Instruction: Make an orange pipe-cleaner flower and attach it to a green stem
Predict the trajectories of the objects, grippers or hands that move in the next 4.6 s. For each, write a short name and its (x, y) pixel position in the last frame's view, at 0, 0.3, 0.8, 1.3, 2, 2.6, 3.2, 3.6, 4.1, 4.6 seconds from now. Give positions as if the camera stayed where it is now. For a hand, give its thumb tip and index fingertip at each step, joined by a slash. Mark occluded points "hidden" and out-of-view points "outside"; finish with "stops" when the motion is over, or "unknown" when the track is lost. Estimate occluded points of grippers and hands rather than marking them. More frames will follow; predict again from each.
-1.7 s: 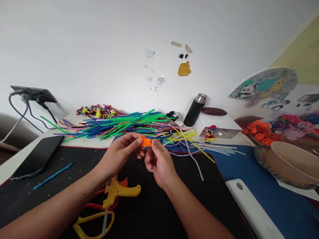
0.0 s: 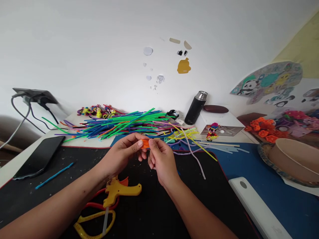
orange pipe-cleaner flower: (145, 144) (144, 143) (144, 141) (144, 140) (144, 142) (144, 142) (145, 142) (142, 140) (137, 133) (143, 139)
left hand: (146, 142)/(148, 142) (141, 137)/(149, 141) (148, 143)/(151, 140) (147, 143)/(149, 140) (147, 143)/(149, 141) (147, 144)/(149, 141) (144, 138)/(147, 142) (148, 144)/(146, 138) (140, 135)/(142, 129) (144, 138)/(141, 137)
right hand: (149, 137)/(147, 146) (150, 137)/(147, 146) (151, 137)/(147, 145) (148, 138)/(145, 143) (149, 138)/(145, 143) (149, 138)/(144, 141) (150, 137)/(145, 143) (146, 140)/(142, 139) (147, 138)/(143, 143) (151, 136)/(148, 140)

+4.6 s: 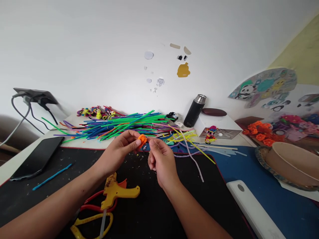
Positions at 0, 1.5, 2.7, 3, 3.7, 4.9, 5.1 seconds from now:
orange pipe-cleaner flower: (142, 140) (143, 144) (146, 149) (144, 147) (137, 153) (131, 158) (130, 159)
left hand: (144, 139)/(140, 139) (144, 140)/(144, 142) (148, 146)/(144, 148) (145, 140)/(142, 145) (133, 120)/(132, 118) (133, 125)/(134, 122) (131, 131)/(136, 122)
right hand: (150, 137)/(147, 142) (156, 135)/(150, 143) (147, 140)/(148, 151) (151, 138)/(149, 151) (141, 143)/(141, 150) (133, 150)/(134, 154) (131, 151)/(132, 155)

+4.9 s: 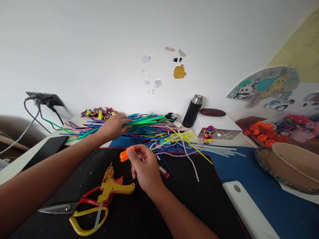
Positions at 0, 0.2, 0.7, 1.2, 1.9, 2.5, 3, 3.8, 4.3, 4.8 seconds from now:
orange pipe-cleaner flower: (125, 155) (124, 157) (121, 160) (122, 158) (116, 165) (113, 171) (110, 174) (108, 177) (107, 179) (107, 181)
bunch of purple pipe cleaners: hidden hidden hidden hidden hidden hidden hidden (130, 122) (122, 117) (120, 110)
bunch of mostly green pipe cleaners: (131, 124) (131, 124) (127, 122) (128, 126) (125, 121) (127, 137) (129, 139) stops
left hand: (131, 126)/(132, 123) (130, 131)/(135, 123) (125, 118)/(128, 117) (128, 133)/(132, 120) (122, 123)/(126, 117) (130, 140)/(133, 138) (127, 122)/(128, 120) (129, 123)/(128, 122) (123, 116)/(123, 116) (125, 111)/(123, 117)
right hand: (126, 148)/(129, 153) (124, 149)/(127, 153) (121, 152)/(125, 156) (122, 153)/(123, 154) (112, 163)/(116, 161) (105, 172)/(110, 166) (100, 179)/(106, 170) (94, 185)/(104, 172) (93, 188)/(104, 174) (91, 190)/(103, 178)

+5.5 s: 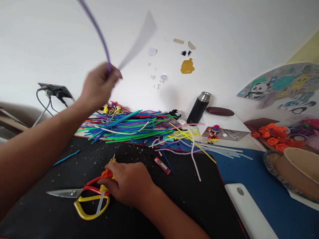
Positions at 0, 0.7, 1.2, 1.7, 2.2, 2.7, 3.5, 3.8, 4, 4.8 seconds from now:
orange pipe-cleaner flower: (107, 175) (106, 177) (105, 177) stops
bunch of purple pipe cleaners: (109, 70) (124, 121) (124, 119) (125, 117) (118, 98) (56, 50) (122, 119) (120, 111) (118, 104) (80, 65)
left hand: (120, 73)/(118, 77) (131, 123)/(129, 123) (131, 124)/(129, 123) (132, 120)/(128, 121) (124, 100)/(121, 103) (75, 54)/(73, 51) (130, 123)/(127, 121) (127, 113)/(124, 113) (123, 106)/(121, 109) (88, 66)/(95, 69)
right hand: (93, 183)/(106, 171) (94, 187)/(105, 170) (94, 187)/(105, 171) (94, 188)/(106, 172) (95, 189)/(108, 174) (97, 188)/(107, 174) (95, 189)/(107, 174) (97, 190)/(108, 174) stops

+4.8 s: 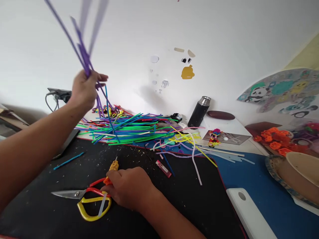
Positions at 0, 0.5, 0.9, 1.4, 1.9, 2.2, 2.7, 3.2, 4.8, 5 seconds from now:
orange pipe-cleaner flower: (107, 181) (104, 182) (101, 188) (102, 183) (104, 181) (103, 183) (103, 183) (100, 184) hidden (97, 188)
bunch of purple pipe cleaners: (89, 73) (127, 119) (131, 130) (127, 117) (116, 91) (89, 73) (79, 74) (107, 83) (171, 161) (171, 161)
left hand: (96, 74)/(102, 76) (131, 124)/(131, 122) (133, 132)/(132, 133) (133, 121)/(131, 122) (121, 93)/(123, 99) (98, 76)/(101, 78) (87, 77)/(90, 77) (118, 88)/(115, 91) (159, 144)/(156, 143) (143, 140)/(142, 136)
right hand: (102, 192)/(111, 179) (92, 194)/(104, 178) (87, 197)/(104, 181) (93, 190)/(105, 176) (94, 190)/(107, 176) (95, 193)/(106, 179) (94, 194)/(108, 181) (93, 192)/(106, 182) unknown

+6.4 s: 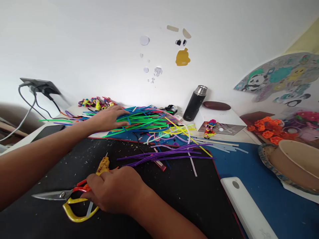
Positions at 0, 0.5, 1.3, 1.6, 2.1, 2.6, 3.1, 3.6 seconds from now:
bunch of mostly green pipe cleaners: (128, 123) (126, 116) (128, 120) (127, 119) (121, 110) (122, 110) (130, 115) (126, 108)
left hand: (129, 124)/(130, 115) (124, 120)/(133, 116) (131, 129)/(136, 113) (126, 125)/(133, 115) (122, 114)/(123, 108) (125, 114)/(127, 103) (136, 123)/(138, 108) (128, 113)/(129, 110)

